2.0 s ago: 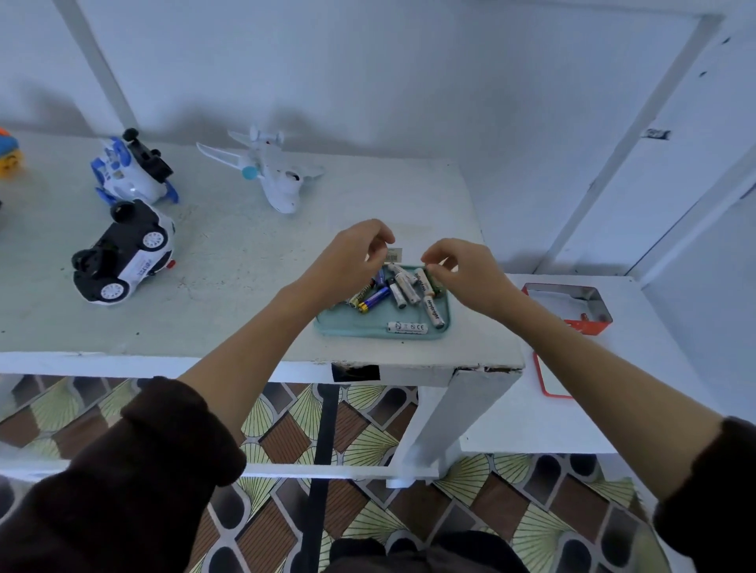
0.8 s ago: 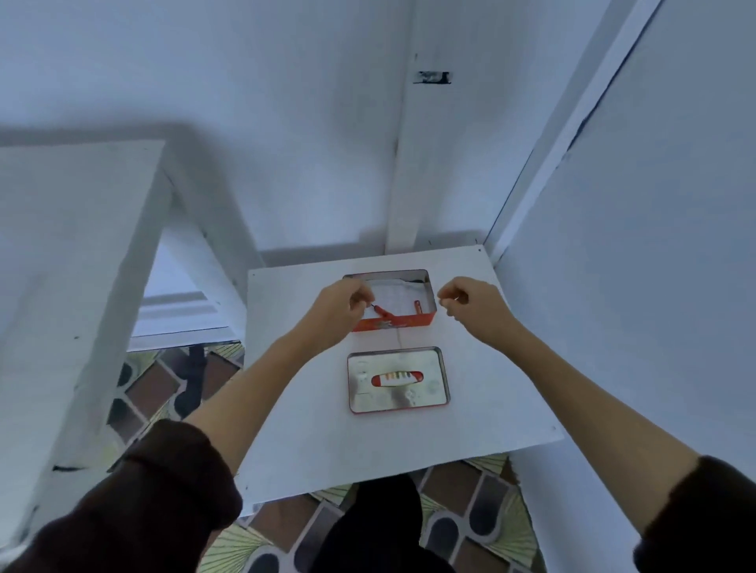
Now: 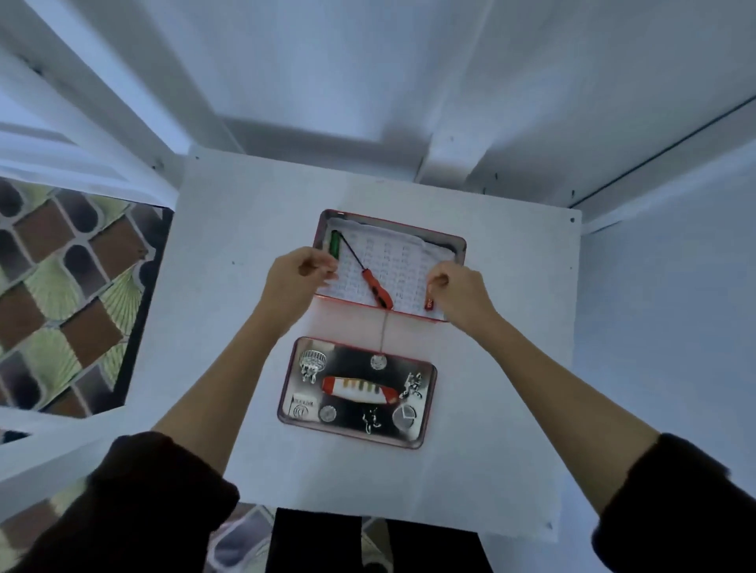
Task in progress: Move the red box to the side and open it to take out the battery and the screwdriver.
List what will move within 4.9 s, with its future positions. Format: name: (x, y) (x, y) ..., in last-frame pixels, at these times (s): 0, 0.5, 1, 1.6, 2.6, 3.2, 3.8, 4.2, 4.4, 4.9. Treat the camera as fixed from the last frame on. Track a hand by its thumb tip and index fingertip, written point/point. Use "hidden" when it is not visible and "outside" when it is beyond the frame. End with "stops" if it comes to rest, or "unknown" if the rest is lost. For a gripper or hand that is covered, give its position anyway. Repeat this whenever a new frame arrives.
red-handled screwdriver: (369, 278) (369, 278) (369, 278) (369, 278) (370, 279) (384, 286) (380, 101) hidden hidden hidden
red battery: (429, 300) (415, 290) (402, 280) (380, 246) (436, 262) (465, 267) hidden hidden hidden hidden
green battery: (334, 245) (334, 245) (334, 245) (322, 240) hidden hidden (291, 83) hidden hidden hidden
white printed battery: hidden hidden hidden hidden (421, 241) (453, 249) (434, 123) hidden hidden hidden
left hand: (318, 269)/(332, 264) (318, 261)/(328, 251) (340, 248)/(337, 248) (330, 258)/(320, 260) (364, 278)/(380, 267) (381, 283)/(377, 274) (380, 117)/(355, 111) unknown
right hand: (445, 278)/(432, 283) (421, 281)/(419, 266) (398, 273)/(393, 264) (355, 246)/(354, 240) (410, 233)/(416, 224) (444, 241)/(445, 234) (445, 96)/(412, 113) unknown

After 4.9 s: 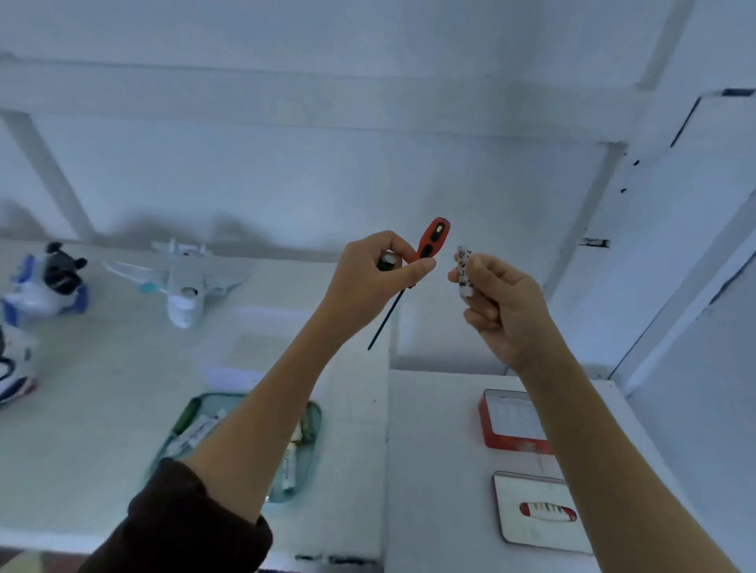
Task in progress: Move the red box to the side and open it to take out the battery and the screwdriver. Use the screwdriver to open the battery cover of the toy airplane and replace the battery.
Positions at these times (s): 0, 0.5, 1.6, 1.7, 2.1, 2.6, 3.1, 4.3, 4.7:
red-handled screwdriver: (419, 260) (183, 296) (218, 364) (219, 365) (268, 323) (232, 337) (146, 318) (190, 266) (184, 249)
green battery: (387, 261) (126, 298) (152, 366) (144, 350) (167, 410) (137, 438) stops
white printed battery: (464, 272) (239, 409) (231, 443) stops
white toy airplane: (184, 284) (184, 284) (184, 284) (184, 284) (184, 284) (184, 284) (184, 284) (174, 278) (162, 270)
left hand: (431, 262)/(418, 269) (200, 295)/(186, 304) (223, 376)/(212, 373) (213, 347)/(209, 336) (207, 419)/(215, 397) (170, 366)/(178, 362) (108, 352)/(113, 334) (178, 288)/(142, 261) (156, 298)/(113, 260)
right hand: (473, 260)/(454, 263) (220, 415)/(229, 415) (211, 347)/(220, 357) (238, 338)/(242, 349) (280, 333)/(288, 340) (241, 360)/(243, 344) (133, 326)/(139, 335) (179, 277)/(178, 277) (173, 256)/(179, 256)

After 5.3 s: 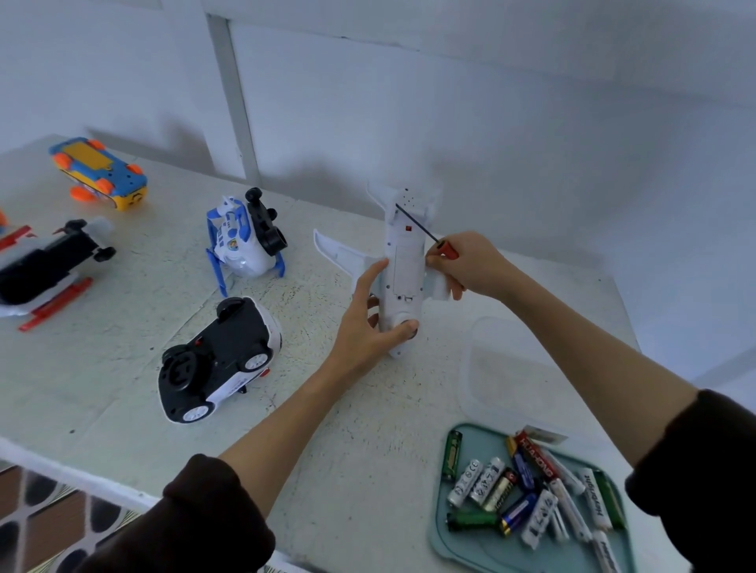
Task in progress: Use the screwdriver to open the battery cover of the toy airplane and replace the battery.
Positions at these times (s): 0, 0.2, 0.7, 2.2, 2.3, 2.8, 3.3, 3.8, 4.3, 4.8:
red-handled screwdriver: (439, 243) (439, 245) (435, 241) (421, 274) (422, 274) (423, 278) (414, 269) (419, 268) (413, 263) (413, 271)
white toy airplane: (405, 267) (403, 267) (391, 256) (369, 256) stops
white battery cover: (406, 265) (406, 264) (394, 255) (372, 252) stops
left hand: (423, 320)/(391, 259) (423, 319)/(388, 255) (417, 309)/(378, 247) (400, 297)/(358, 241) (400, 298)/(358, 244) (397, 297)/(354, 242) stops
right hand: (429, 254)/(432, 270) (429, 253)/(435, 271) (422, 241)/(432, 243) (413, 247)/(420, 268) (425, 232)/(434, 272) (413, 261)/(439, 276) (399, 236)/(436, 272) (419, 245)/(439, 264) (416, 263)/(419, 260) (404, 275)/(415, 268)

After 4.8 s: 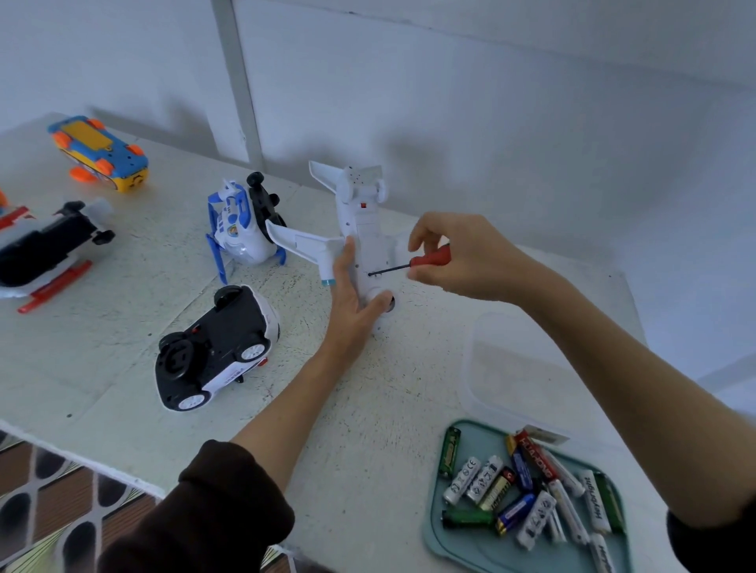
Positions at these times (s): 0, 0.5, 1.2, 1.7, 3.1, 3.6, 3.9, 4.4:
red-handled screwdriver: (416, 262) (419, 268) (429, 285) (413, 293) (434, 275) (432, 271) (434, 276) (441, 280)
white toy airplane: (367, 245) (370, 245) (356, 245) (351, 245) (366, 223) (384, 229) (391, 236) (389, 244)
white battery cover: (370, 242) (371, 243) (357, 243) (352, 241) (364, 212) (386, 221) (395, 229) (398, 243)
left hand: (395, 289)/(357, 235) (396, 290)/(359, 236) (381, 286)/(345, 237) (376, 285)/(337, 240) (378, 254)/(356, 212) (392, 266)/(374, 216) (400, 274)/(381, 220) (399, 283)/(385, 222)
right hand: (407, 266)/(418, 259) (413, 261)/(421, 263) (429, 285)/(431, 282) (417, 292)/(422, 297) (434, 278)/(447, 284) (418, 281)/(418, 237) (412, 281)/(397, 226) (421, 282)/(401, 238)

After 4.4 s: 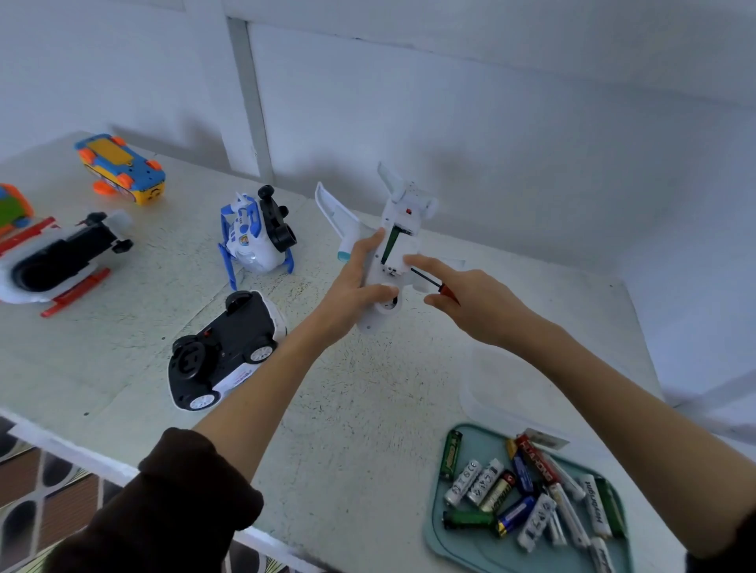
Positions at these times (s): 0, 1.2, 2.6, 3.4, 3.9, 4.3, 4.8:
red-handled screwdriver: (442, 287) (430, 361) (548, 307) (648, 293) (667, 317) (685, 337) (658, 326)
white toy airplane: (392, 253) (372, 227) (504, 238) (559, 263) (565, 291) (570, 294) (574, 286)
white battery cover: (400, 252) (386, 345) stops
black battery: hidden (378, 223) (513, 231) (566, 269) (573, 298) (572, 308) (575, 384)
green battery: (389, 246) (368, 221) (507, 227) (568, 258) (576, 290) (582, 292) (586, 285)
left hand: (401, 290)/(388, 232) (383, 266)/(359, 208) (520, 276)/(493, 213) (543, 314)/(565, 242) (541, 337)/(578, 273) (550, 341)/(582, 276) (557, 339)/(581, 269)
right hand: (423, 288)/(404, 247) (423, 377)/(414, 336) (540, 308)/(552, 314) (645, 292)/(654, 287) (664, 317)/(672, 320) (683, 344)/(695, 351) (647, 325)/(659, 331)

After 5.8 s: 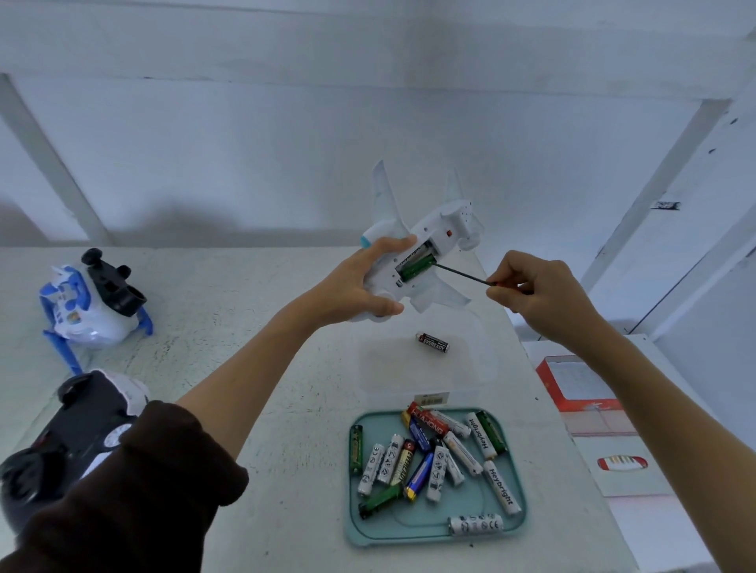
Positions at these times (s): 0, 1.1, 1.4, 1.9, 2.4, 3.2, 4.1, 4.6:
red-handled screwdriver: (489, 284) (441, 287) (432, 291) (437, 295) (465, 264) (467, 265) (472, 289) (366, 331)
white toy airplane: (412, 262) (408, 250) (402, 243) (401, 243) (402, 249) (419, 258) (404, 253) (291, 261)
green battery: (417, 268) (407, 349) (407, 349) (407, 349) (407, 349) (407, 349) (407, 349) hidden
silver-white battery: (412, 256) (408, 246) (400, 239) (401, 243) (403, 247) (416, 261) (384, 383) hidden
left hand: (403, 306)/(413, 245) (412, 296)/(407, 229) (413, 289)/(399, 223) (409, 287)/(394, 227) (399, 293)/(402, 231) (410, 301)/(425, 238) (401, 296)/(407, 234) (306, 305)/(280, 243)
right hand: (487, 287)/(496, 290) (438, 287)/(447, 293) (428, 286)/(435, 293) (433, 294)/(442, 302) (464, 260)/(469, 259) (467, 261)/(476, 261) (468, 292)/(474, 284) (368, 337)/(363, 333)

